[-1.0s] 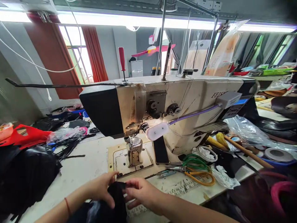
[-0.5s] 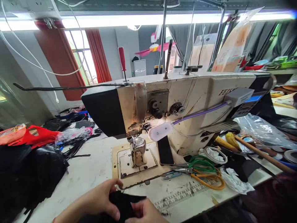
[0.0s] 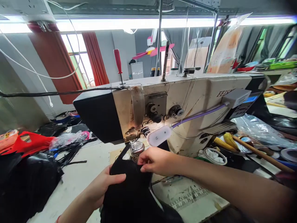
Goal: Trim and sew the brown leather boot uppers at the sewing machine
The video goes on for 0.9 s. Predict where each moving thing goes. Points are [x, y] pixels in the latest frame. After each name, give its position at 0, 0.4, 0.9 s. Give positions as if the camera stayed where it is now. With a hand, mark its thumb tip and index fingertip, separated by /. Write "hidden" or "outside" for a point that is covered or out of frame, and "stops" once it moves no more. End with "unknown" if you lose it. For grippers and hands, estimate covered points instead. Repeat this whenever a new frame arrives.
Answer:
dark leather boot upper: [130, 193] [134, 172] [129, 163]
left hand: [127, 176]/[129, 166] [129, 161]/[127, 154] [125, 152]/[126, 148]
right hand: [143, 171]/[141, 169] [159, 169]/[142, 159] [151, 165]/[142, 156]

